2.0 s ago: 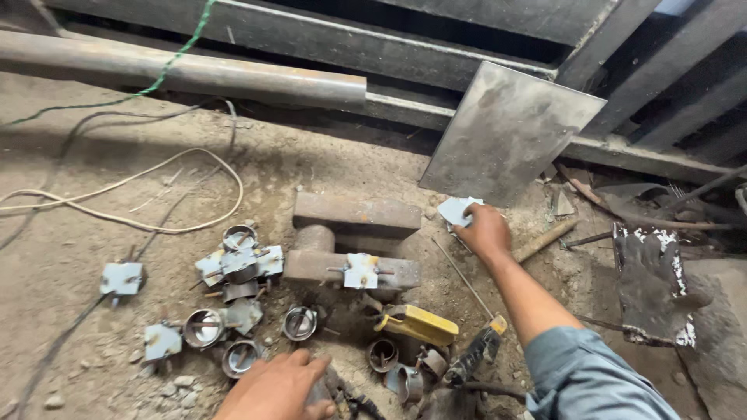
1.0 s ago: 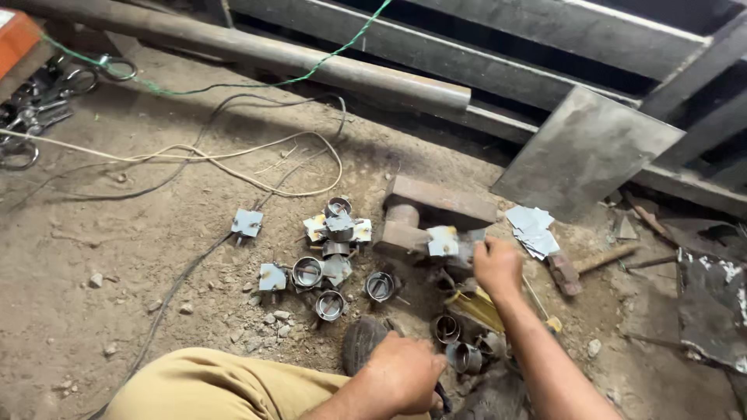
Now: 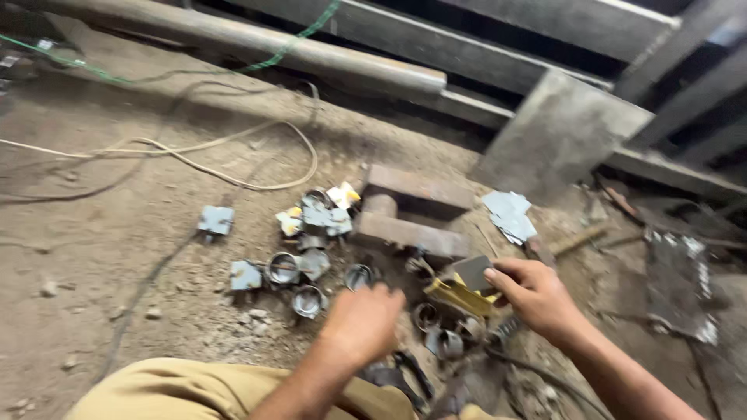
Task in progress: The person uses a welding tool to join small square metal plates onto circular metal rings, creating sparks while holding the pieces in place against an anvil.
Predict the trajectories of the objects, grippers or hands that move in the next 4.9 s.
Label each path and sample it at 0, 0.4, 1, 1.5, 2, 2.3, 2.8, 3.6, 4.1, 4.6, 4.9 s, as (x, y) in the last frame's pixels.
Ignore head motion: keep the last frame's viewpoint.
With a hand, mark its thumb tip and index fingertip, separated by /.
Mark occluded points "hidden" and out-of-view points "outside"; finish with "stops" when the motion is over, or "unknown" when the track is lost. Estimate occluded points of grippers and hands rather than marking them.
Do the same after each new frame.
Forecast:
small square metal plate: (474, 273) (453, 323) (403, 280) (395, 269) (386, 258) (391, 265) (393, 267) (392, 267) (395, 268) (405, 316) (408, 320)
metal ring with cross pin: (426, 316) (425, 313) (425, 310) (423, 308) (464, 255) (444, 239) (477, 236) (423, 233) (440, 232) (429, 233) (436, 239)
left hand: (404, 338)/(393, 311) (447, 330)/(443, 314) (393, 278)/(385, 273) (388, 268)/(381, 263) (380, 260)/(372, 253) (383, 262)/(375, 255) (385, 264)/(375, 258) (385, 270)/(377, 266) (385, 272)/(377, 268) (387, 316)/(384, 313) (394, 322)/(388, 315)
right hand: (492, 277)/(481, 277) (466, 321)/(452, 316) (428, 338)/(425, 298) (425, 324)/(426, 320) (467, 272)/(473, 266) (440, 250)/(447, 247) (471, 246)/(478, 243) (413, 256)/(432, 201) (431, 243)/(446, 204) (427, 254)/(444, 213) (432, 256)/(446, 214)

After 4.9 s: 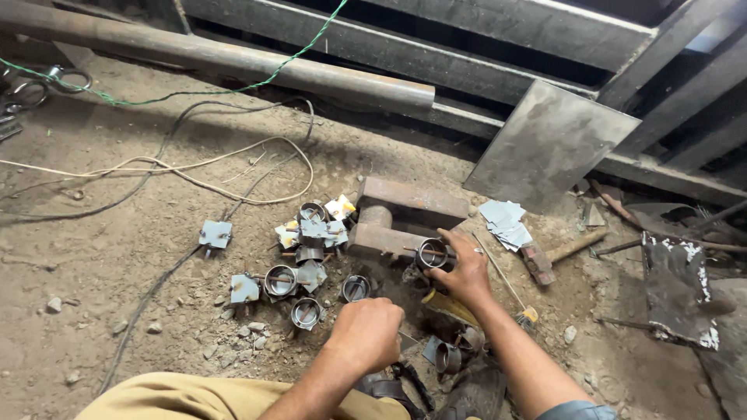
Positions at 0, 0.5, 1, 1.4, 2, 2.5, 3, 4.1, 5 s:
small square metal plate: (406, 337) (411, 334) (399, 301) (424, 281) (432, 247) stops
left hand: (392, 340)/(386, 332) (395, 335)/(391, 326) (391, 291)/(386, 283) (400, 304)/(376, 273) (401, 327)/(383, 293) (399, 327)/(384, 296) stops
right hand: (430, 272)/(442, 230) (426, 264)/(443, 225) (402, 322)/(411, 267) (416, 296)/(421, 262) (430, 267)/(435, 227) (434, 268)/(439, 228) (435, 270)/(439, 222) (429, 269)/(441, 214) (429, 270)/(439, 214)

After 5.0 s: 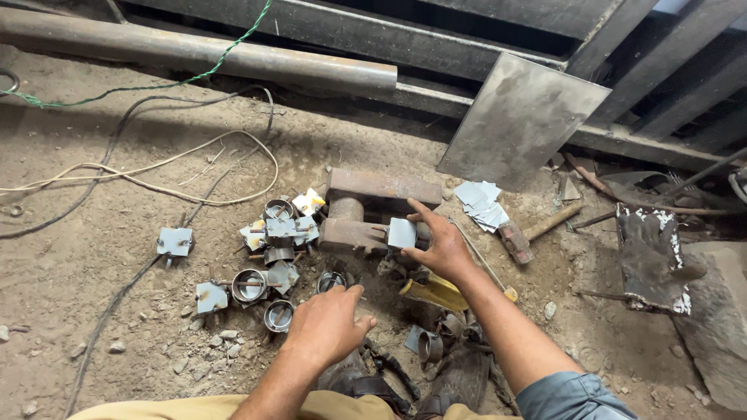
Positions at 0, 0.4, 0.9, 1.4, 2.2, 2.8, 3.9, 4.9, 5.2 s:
yellow and black welding electrode holder: (505, 300) (505, 300) (505, 300) (489, 321) (623, 361) (550, 340) (546, 336) (554, 326) (549, 329)
left hand: (372, 323)/(356, 291) (372, 323)/(356, 291) (374, 325)/(359, 291) (369, 329)/(353, 305) (408, 293)/(397, 248) (403, 272)/(393, 235) (390, 268)/(398, 233) (390, 257)/(406, 221) (389, 257)/(405, 223)
right hand: (404, 255)/(411, 197) (403, 258)/(411, 198) (457, 248)/(471, 195) (486, 292)/(482, 308) (545, 315)/(537, 299) (472, 349)/(499, 319) (473, 347)/(502, 315) (478, 340)/(508, 312) (474, 337)/(504, 312)

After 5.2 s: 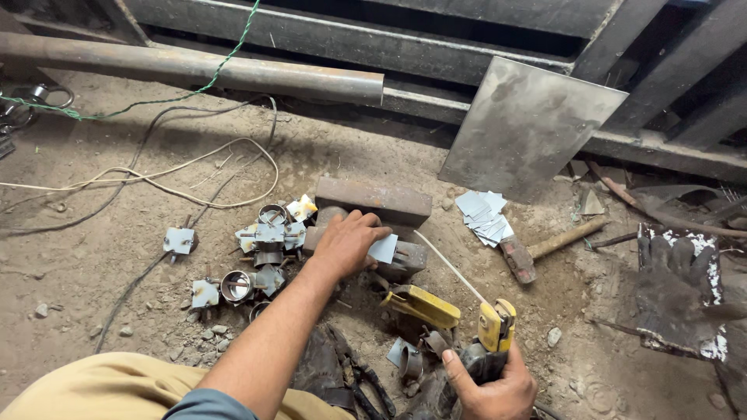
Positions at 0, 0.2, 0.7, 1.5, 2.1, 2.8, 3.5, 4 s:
yellow and black welding electrode holder: (491, 345) (490, 345) (490, 343) (476, 347) (476, 349) (478, 349) (477, 349) (471, 347)
left hand: (371, 266)/(388, 231) (371, 266)/(389, 231) (375, 275)/(376, 233) (374, 284)/(382, 238) (372, 284)/(382, 238) (373, 277)/(375, 252) (368, 280)/(381, 238) (368, 280)/(382, 238)
right hand: (447, 352)/(485, 327) (447, 354)/(485, 324) (447, 354)/(476, 335) (439, 358)/(466, 341) (436, 360)/(461, 344) stops

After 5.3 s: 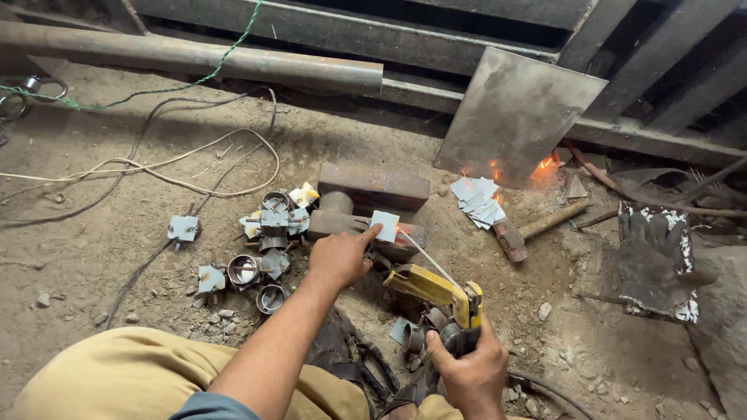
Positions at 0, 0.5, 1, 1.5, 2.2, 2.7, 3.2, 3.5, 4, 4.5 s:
yellow and black welding electrode holder: (466, 321) (467, 320) (474, 320) (470, 318) (471, 317) (467, 315) (468, 316) (467, 316) (487, 315) (483, 314)
left hand: (365, 265)/(378, 224) (367, 265)/(378, 225) (366, 266)/(379, 223) (375, 267)/(375, 228) (371, 267)/(372, 228) (377, 265)/(366, 240) (372, 265)/(371, 228) (372, 265)/(371, 229) (373, 261)/(366, 233) (423, 341)/(403, 303)
right hand: (432, 333)/(455, 322) (433, 334)/(456, 322) (439, 331)/(462, 318) (436, 330)/(457, 317) (438, 328)/(462, 314) (435, 330)/(455, 321) (434, 329)/(462, 313) (433, 328)/(457, 311) (450, 322)/(475, 322) (443, 323)/(468, 317)

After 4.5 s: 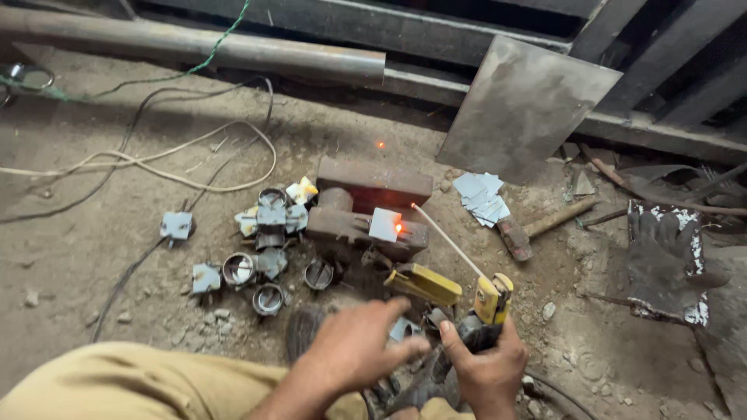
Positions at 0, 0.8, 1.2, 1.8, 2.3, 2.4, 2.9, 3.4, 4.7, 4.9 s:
yellow and black welding electrode holder: (487, 316) (453, 313) (454, 317) (455, 315) (449, 312) stops
left hand: (427, 347)/(405, 306) (457, 350)/(447, 340) (458, 349)/(448, 342) (459, 354)/(443, 349) (455, 349)/(440, 341) (453, 352)/(436, 357) (455, 351)/(445, 341) (455, 356)/(435, 356) (459, 356)/(437, 356) (458, 355)/(440, 350)
right hand: (446, 326)/(472, 319) (421, 329)/(446, 308) (419, 328)/(443, 302) (443, 310)/(446, 303) (417, 326)/(444, 306) (417, 326)/(443, 306) (422, 325)/(451, 307) (421, 331)/(440, 296) (420, 328)/(443, 303) (421, 327)/(445, 304)

